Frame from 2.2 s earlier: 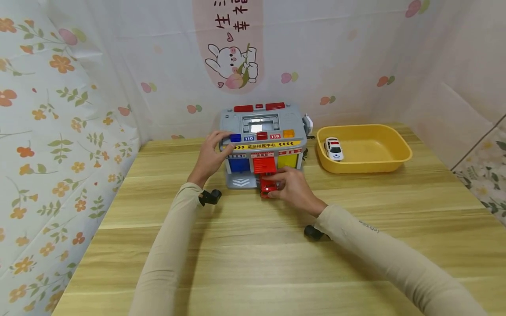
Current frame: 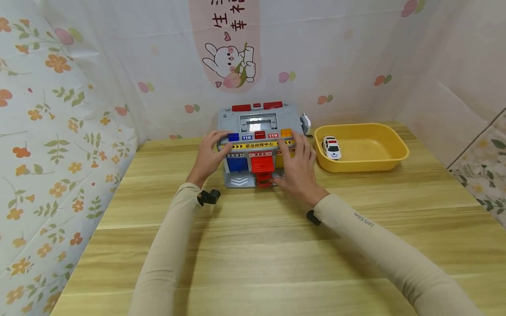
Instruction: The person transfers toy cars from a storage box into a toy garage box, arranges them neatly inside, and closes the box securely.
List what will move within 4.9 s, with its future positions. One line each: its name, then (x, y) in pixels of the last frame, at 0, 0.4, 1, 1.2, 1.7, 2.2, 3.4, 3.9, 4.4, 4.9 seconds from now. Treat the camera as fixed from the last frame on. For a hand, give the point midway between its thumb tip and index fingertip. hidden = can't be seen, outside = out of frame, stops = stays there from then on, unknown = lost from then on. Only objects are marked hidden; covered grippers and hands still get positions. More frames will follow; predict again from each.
right hand: (277, 159) (280, 148) (280, 147) (281, 149) (275, 143) (268, 149) (271, 145) (271, 146) (275, 144) (281, 144)

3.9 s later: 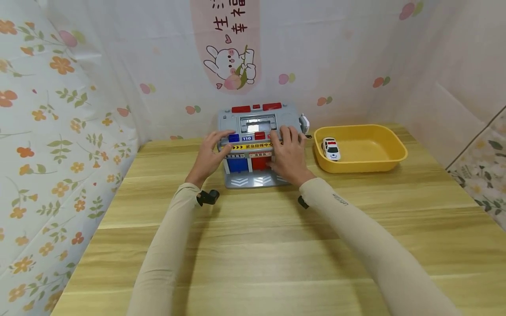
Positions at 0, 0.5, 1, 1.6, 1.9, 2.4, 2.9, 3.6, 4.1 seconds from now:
right hand: (271, 147) (275, 145) (281, 145) (306, 133) (328, 131) (333, 142) (330, 149) (329, 152) (330, 154)

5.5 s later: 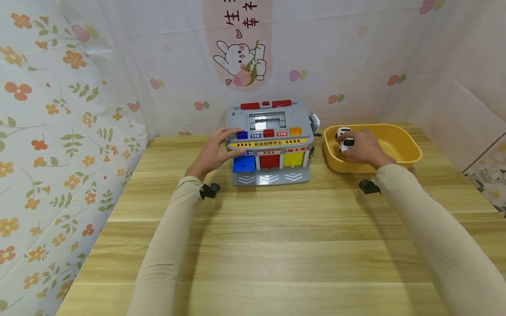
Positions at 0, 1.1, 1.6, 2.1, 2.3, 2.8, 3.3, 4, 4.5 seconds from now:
white toy police car: (345, 140) (343, 144) (339, 147) (335, 154) (332, 156) (320, 166) (312, 174) (291, 179) (273, 182)
right hand: (341, 148) (339, 153) (335, 156) (330, 164) (329, 168) (318, 177) (311, 185) (289, 191) (271, 194)

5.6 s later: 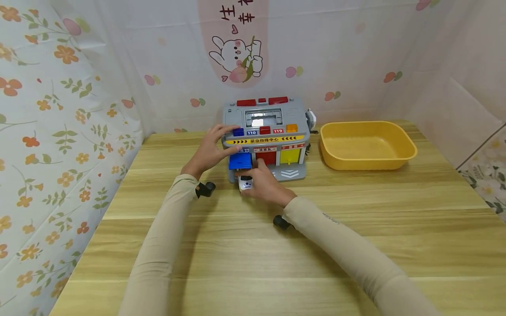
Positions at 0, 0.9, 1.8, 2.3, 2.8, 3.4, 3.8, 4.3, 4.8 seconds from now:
left hand: (243, 137) (243, 137) (240, 136) (234, 150) (238, 156) (239, 153) (239, 148) (235, 145) (227, 137)
right hand: (239, 185) (243, 177) (249, 178) (250, 179) (251, 179) (265, 176) (294, 139) (303, 132) (301, 131)

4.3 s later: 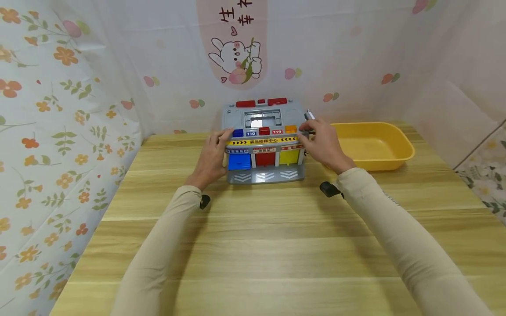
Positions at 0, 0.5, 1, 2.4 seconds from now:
left hand: (235, 146) (226, 138) (237, 147) (240, 148)

